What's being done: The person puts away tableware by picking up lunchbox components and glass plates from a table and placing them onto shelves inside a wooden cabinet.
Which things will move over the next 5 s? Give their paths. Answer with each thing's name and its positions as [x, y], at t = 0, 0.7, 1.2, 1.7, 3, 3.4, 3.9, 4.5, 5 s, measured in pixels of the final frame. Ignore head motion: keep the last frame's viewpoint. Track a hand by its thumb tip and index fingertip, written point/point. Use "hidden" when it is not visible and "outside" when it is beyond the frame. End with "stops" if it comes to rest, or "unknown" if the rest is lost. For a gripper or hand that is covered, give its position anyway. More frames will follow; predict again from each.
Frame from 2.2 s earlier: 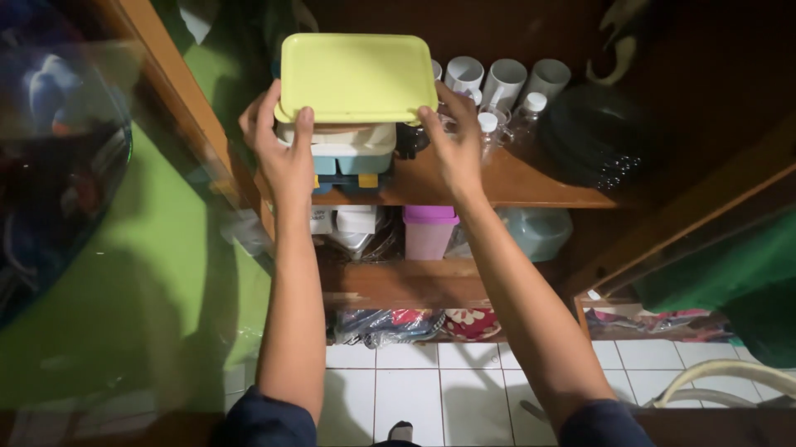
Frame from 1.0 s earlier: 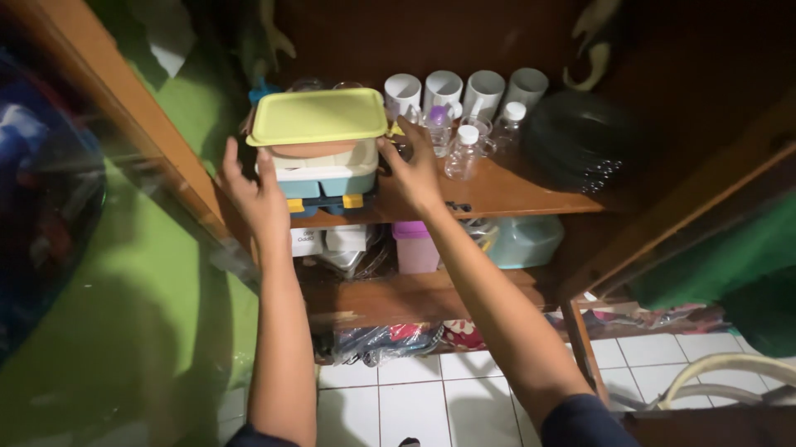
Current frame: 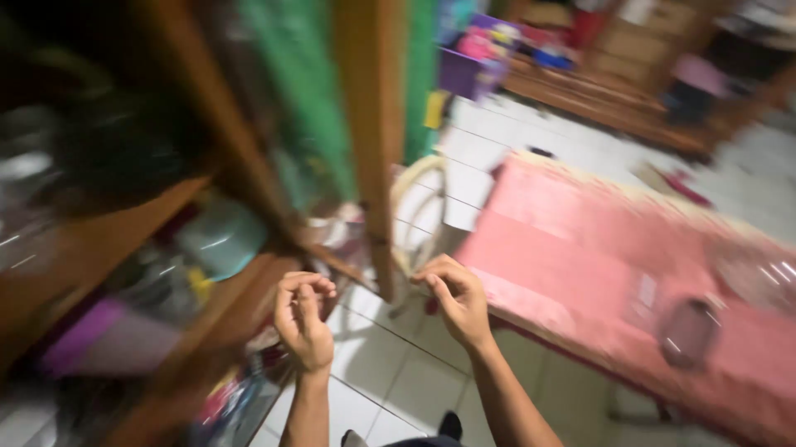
clear lid printed 'lunch box': [643, 299] [647, 301] [626, 297] [564, 264] outside outside outside outside outside
left hand: [305, 286]/[318, 281] [535, 283]/[540, 284] [518, 282]/[522, 280] [500, 282]/[492, 242] outside outside outside outside outside
right hand: [430, 277]/[419, 281] [606, 322]/[630, 318] [589, 315]/[628, 307] [564, 317]/[562, 276] outside outside outside outside outside

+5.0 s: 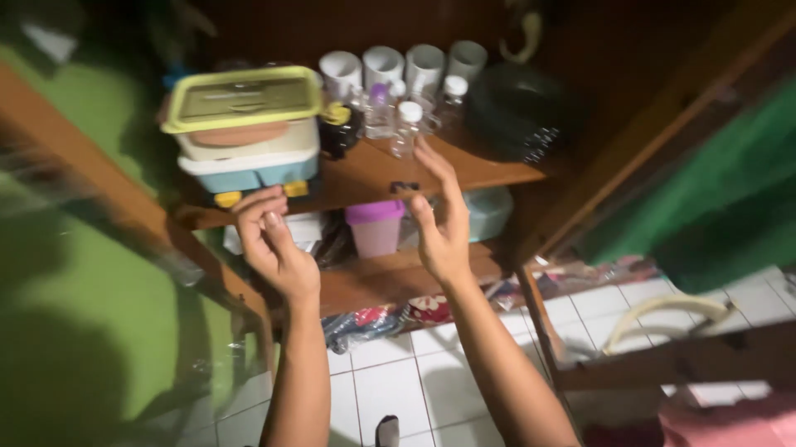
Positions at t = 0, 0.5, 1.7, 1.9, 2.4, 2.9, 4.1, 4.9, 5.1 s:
smoky transparent oval lid: outside outside outside outside outside [683, 413] [221, 52] [209, 47] [210, 49]
left hand: [270, 212]/[280, 203] [499, 271]/[509, 272] outside outside outside [587, 335]/[597, 350] [140, 57]/[137, 43] [166, 64]/[138, 54] [161, 64]/[129, 54]
right hand: [412, 198]/[417, 151] [683, 383]/[686, 333] outside outside outside outside [296, 88]/[295, 44] [276, 71]/[273, 41] [275, 75]/[274, 38]

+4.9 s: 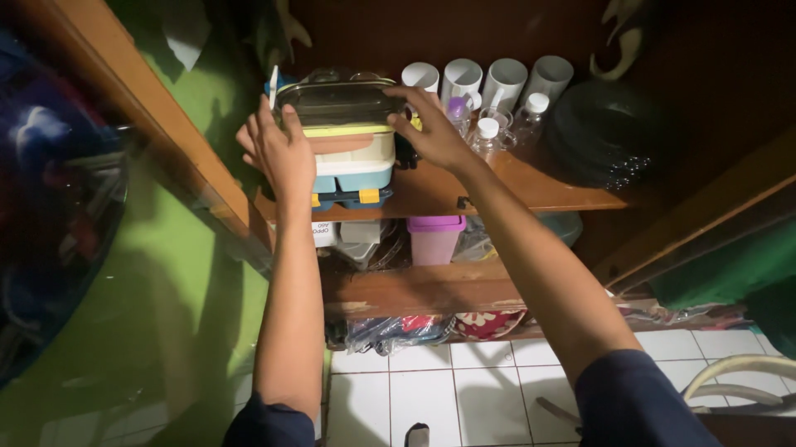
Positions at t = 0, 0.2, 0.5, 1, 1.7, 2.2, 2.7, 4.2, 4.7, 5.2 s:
clear glass plate with dotted centre: [602, 127] [602, 127] [602, 127] [602, 127] [602, 127] [604, 127] [606, 134] outside outside outside
left hand: [291, 110]/[265, 97] [286, 110]/[257, 97] [280, 111]/[241, 93] [456, 180]/[457, 175] [571, 126]/[553, 149] [558, 133]/[550, 149] [556, 124]/[555, 137] outside outside outside
right hand: [389, 121]/[388, 91] [388, 125]/[388, 88] [389, 124]/[411, 71] [564, 207]/[558, 194] [649, 184]/[636, 195] [640, 177]/[628, 187] [640, 167]/[624, 179] outside outside outside

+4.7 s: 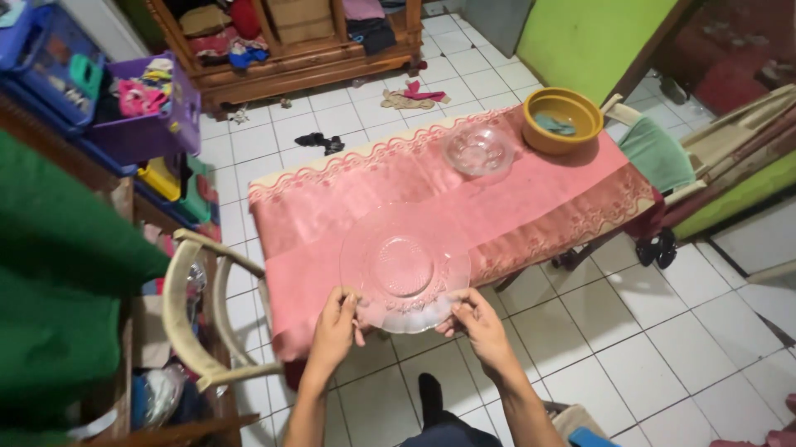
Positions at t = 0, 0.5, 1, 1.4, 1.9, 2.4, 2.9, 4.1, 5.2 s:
clear glass plate with dotted centre: [404, 267] [463, 167] [472, 141] stops
left hand: [353, 297]/[360, 300] [419, 194]/[413, 185] [431, 168]/[428, 165] [432, 167]/[433, 167] [435, 171]/[421, 166] [330, 229]/[336, 224] outside/[90, 443] outside outside
right hand: [455, 305]/[448, 300] [491, 199]/[490, 203] [496, 171]/[497, 175] [495, 174]/[498, 180] [497, 174]/[503, 181] [401, 209]/[400, 222] [182, 366]/[193, 381] outside outside

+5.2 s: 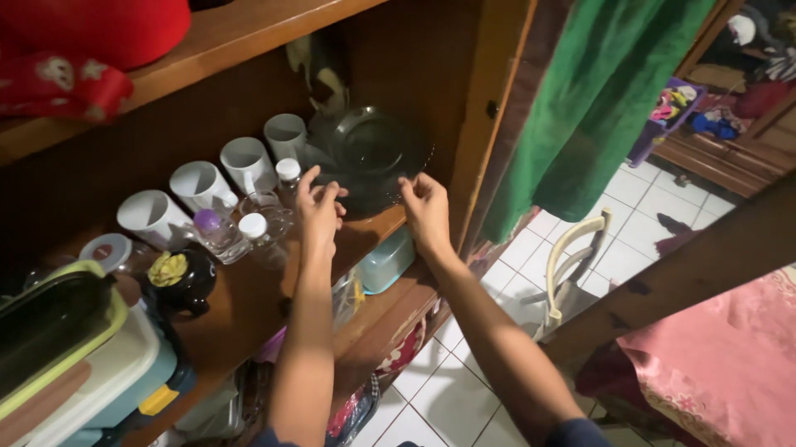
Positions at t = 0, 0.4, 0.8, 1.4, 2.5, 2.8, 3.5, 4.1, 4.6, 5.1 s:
clear glass plate with swirled rim: [371, 147] [398, 221] [546, 377] outside outside outside outside outside stops
left hand: [336, 183]/[320, 167] [331, 266]/[322, 240] [435, 358]/[443, 323] [714, 437]/[718, 418] outside outside outside outside [694, 350]/[688, 329] [363, 216]/[361, 219]
right hand: [401, 179]/[411, 200] [461, 258]/[462, 241] [634, 415]/[630, 384] outside outside outside outside outside outside/[786, 348] [542, 290]/[531, 278]

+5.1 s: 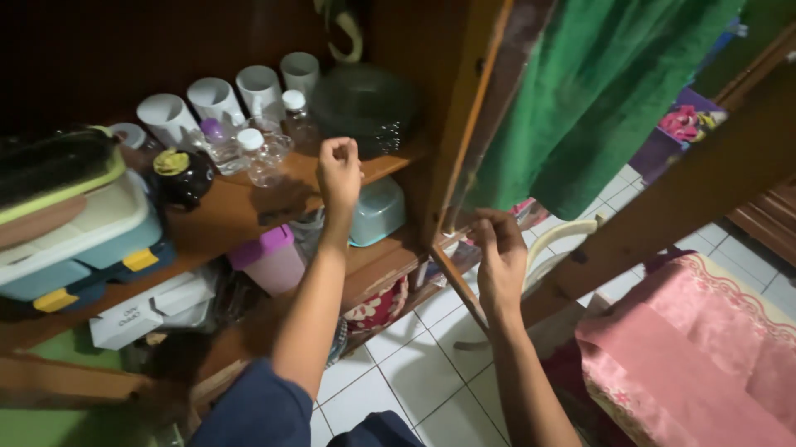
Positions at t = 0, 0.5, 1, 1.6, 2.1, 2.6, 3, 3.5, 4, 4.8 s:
frosted floral glass plate with scalloped edge: [362, 104] [362, 104] [362, 104] [372, 96] [366, 83] [407, 179] [551, 344] outside outside outside
left hand: [355, 140]/[354, 146] [349, 110]/[341, 131] [342, 109]/[338, 129] [341, 110]/[340, 122] [338, 106]/[336, 118] [328, 170]/[337, 182] [447, 301]/[456, 297] [704, 428]/[704, 430] outside outside
right hand: [482, 223]/[477, 215] [458, 191]/[452, 190] [434, 171]/[429, 174] [405, 113]/[410, 132] [415, 106]/[418, 125] [469, 244]/[461, 251] outside outside outside outside

